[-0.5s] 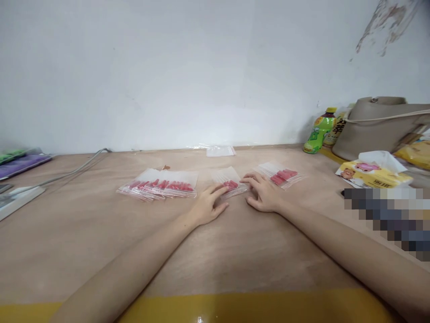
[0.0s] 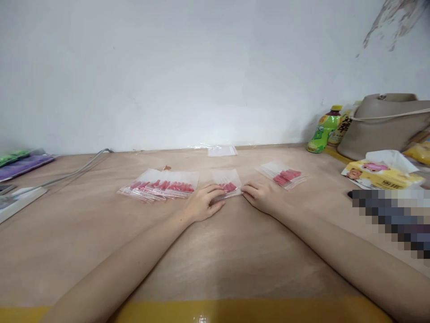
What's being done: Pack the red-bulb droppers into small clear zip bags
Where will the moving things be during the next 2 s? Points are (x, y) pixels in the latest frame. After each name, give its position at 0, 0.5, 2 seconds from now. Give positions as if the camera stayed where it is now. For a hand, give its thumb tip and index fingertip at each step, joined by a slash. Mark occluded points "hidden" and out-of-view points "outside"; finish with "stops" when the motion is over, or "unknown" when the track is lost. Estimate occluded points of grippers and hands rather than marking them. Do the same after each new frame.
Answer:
left hand: (224, 202)/(228, 194) (234, 195)/(234, 196) (218, 194)/(224, 191)
right hand: (244, 191)/(241, 193) (240, 192)/(241, 195) (247, 189)/(249, 185)

